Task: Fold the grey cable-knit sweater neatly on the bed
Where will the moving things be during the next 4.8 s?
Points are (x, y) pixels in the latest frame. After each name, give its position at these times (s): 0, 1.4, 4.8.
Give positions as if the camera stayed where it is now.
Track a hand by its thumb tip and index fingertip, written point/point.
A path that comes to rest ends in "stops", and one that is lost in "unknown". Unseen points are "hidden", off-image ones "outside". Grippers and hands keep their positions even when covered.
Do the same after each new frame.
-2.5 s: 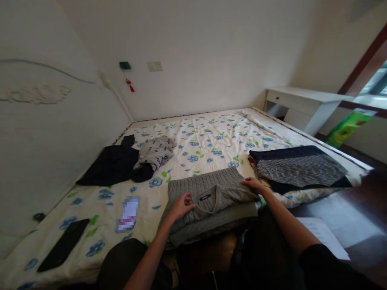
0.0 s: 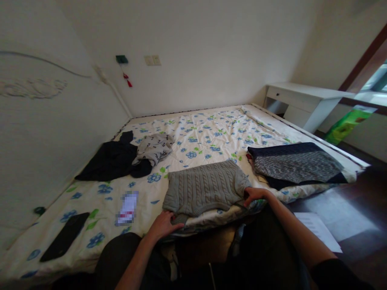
left hand: (184, 224)/(175, 221) (175, 192)/(172, 195) (179, 201)/(176, 200)
right hand: (244, 208)/(246, 199) (235, 172)/(239, 172) unknown

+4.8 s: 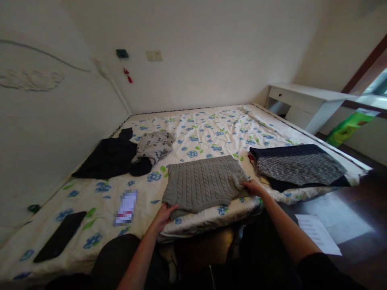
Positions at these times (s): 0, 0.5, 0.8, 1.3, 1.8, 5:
left hand: (180, 202)/(176, 200) (167, 207)/(161, 209) (172, 182)/(172, 175) (181, 180)/(177, 173) (183, 178)/(177, 172) (166, 207)/(160, 200)

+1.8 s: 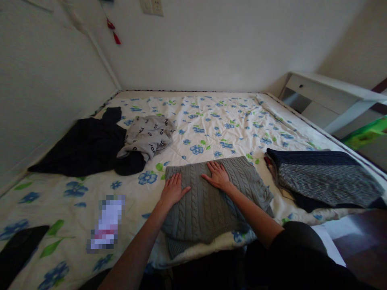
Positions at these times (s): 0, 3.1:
grey cable-knit sweater: (214, 199) (225, 214)
left hand: (188, 186)/(181, 175) (168, 239)/(159, 225)
right hand: (203, 173)/(208, 163) (281, 205)/(283, 200)

